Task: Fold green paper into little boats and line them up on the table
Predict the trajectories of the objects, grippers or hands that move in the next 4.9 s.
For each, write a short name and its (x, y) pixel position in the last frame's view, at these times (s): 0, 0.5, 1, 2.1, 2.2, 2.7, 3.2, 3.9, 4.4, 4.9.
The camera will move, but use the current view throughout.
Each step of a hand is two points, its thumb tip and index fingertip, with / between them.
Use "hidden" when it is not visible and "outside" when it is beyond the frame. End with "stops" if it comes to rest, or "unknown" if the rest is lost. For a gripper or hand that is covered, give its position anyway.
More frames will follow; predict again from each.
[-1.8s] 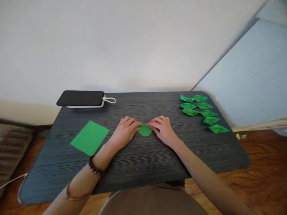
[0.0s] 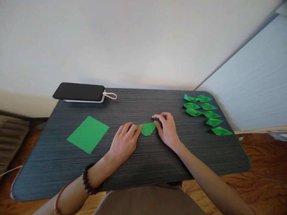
partly folded green paper boat: (147, 128) (145, 128) (145, 130) (144, 130) (144, 131) (144, 131) (144, 130) (144, 133) (144, 134) (143, 128)
left hand: (137, 135)/(143, 127) (139, 131)/(141, 123) (138, 129)/(142, 127) (140, 129)/(142, 127) (139, 129)/(142, 127) (137, 132)/(142, 129) (143, 131)/(142, 130) (139, 134)/(145, 131) (141, 133)/(145, 129) (135, 126)/(136, 124)
right hand: (156, 122)/(153, 117) (151, 126)/(149, 122) (149, 128)/(147, 127) (149, 128)/(148, 125) (149, 128)/(148, 124) (150, 127)/(149, 124) (149, 130)/(149, 125) (149, 130)/(149, 127) (149, 132)/(148, 126) (150, 131)/(149, 129)

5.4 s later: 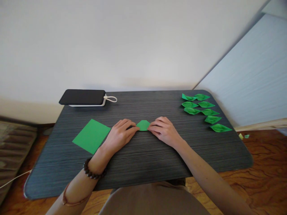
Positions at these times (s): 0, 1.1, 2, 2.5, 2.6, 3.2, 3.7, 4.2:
left hand: (136, 131)/(140, 129) (134, 131)/(137, 129) (137, 126)/(137, 124) (136, 125)/(136, 122) (137, 126)/(139, 123) (133, 129)/(144, 127) (137, 130)/(142, 125) (138, 130)/(142, 123)
right hand: (150, 130)/(147, 130) (153, 127)/(149, 126) (149, 125)/(146, 120) (150, 126)/(146, 120) (150, 125)/(147, 120) (151, 125)/(148, 120) (148, 128)/(147, 123) (149, 125)/(147, 122)

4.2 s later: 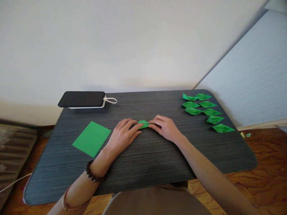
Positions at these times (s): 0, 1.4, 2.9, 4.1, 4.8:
partly folded green paper boat: (143, 124) (143, 127) (143, 129) (144, 127) (143, 131)
left hand: (139, 131)/(143, 125) (139, 130)/(142, 126) (139, 130)/(141, 125) (129, 128)/(137, 126) (137, 130)/(140, 131)
right hand: (150, 127)/(148, 124) (148, 128)/(147, 128) (150, 128)/(149, 129) (155, 126)/(154, 127) (151, 129)/(151, 130)

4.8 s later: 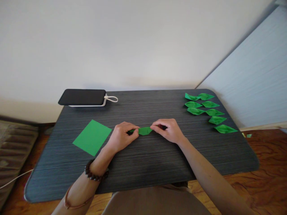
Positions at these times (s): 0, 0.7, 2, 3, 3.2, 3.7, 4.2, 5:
left hand: (138, 130)/(141, 130) (138, 130)/(142, 128) (135, 131)/(141, 129) (141, 130)/(140, 128) (142, 132)/(143, 130) (144, 133)/(144, 129) (142, 133)/(146, 125) (140, 133)/(147, 128)
right hand: (152, 128)/(152, 129) (151, 129)/(152, 130) (155, 127)/(155, 128) (152, 128)/(155, 127) (152, 128)/(156, 127) (151, 130)/(151, 123) (152, 128)/(148, 125) (149, 130)/(148, 127)

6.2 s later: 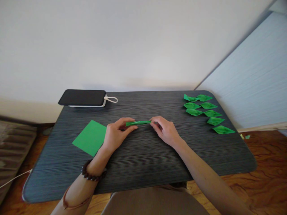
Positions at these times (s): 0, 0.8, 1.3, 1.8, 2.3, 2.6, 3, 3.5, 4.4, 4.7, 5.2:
partly folded green paper boat: (139, 123) (138, 128) (139, 129) (138, 129) (136, 133) (135, 134) (134, 137) (132, 138) (135, 135) stops
left hand: (137, 127)/(134, 120) (138, 130)/(140, 124) (139, 132)/(143, 127) (136, 131)/(142, 124) (140, 134)/(144, 131) (141, 132)/(143, 133) (142, 131)/(144, 133) (142, 131)/(142, 136) (142, 134)/(144, 137) (141, 133)/(143, 136) (143, 132)/(144, 134)
right hand: (153, 125)/(151, 124) (149, 130)/(147, 129) (147, 131)/(145, 127) (147, 130)/(146, 127) (146, 132)/(146, 125) (146, 131)/(146, 125) (145, 132)/(144, 128) (148, 134)/(143, 134) (147, 135)/(147, 137) (150, 134)/(147, 136) (148, 133)/(147, 135)

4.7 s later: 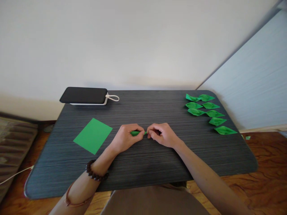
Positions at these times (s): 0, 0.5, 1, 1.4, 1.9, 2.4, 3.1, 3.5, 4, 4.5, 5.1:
partly folded green paper boat: (136, 133) (137, 132) (147, 117) (148, 116) (152, 114) (152, 116) (149, 116) (149, 117) (150, 115) (150, 115) (151, 114)
left hand: (143, 132)/(145, 135) (144, 131)/(145, 133) (150, 120)/(149, 119) (147, 121)/(144, 116) (145, 119)/(137, 120) (144, 118)/(141, 118) (142, 117)/(139, 116) (141, 116)/(141, 117) (142, 116)/(140, 114) (142, 117)/(140, 117) (139, 120)/(144, 118)
right hand: (151, 134)/(149, 135) (150, 132)/(149, 134) (157, 116)/(155, 118) (156, 117)/(153, 112) (156, 116)/(157, 116) (156, 120)/(156, 119) (155, 120)/(155, 119) (154, 120)/(153, 118) (154, 118)/(155, 116) (154, 118)/(156, 116) (156, 117)/(155, 111)

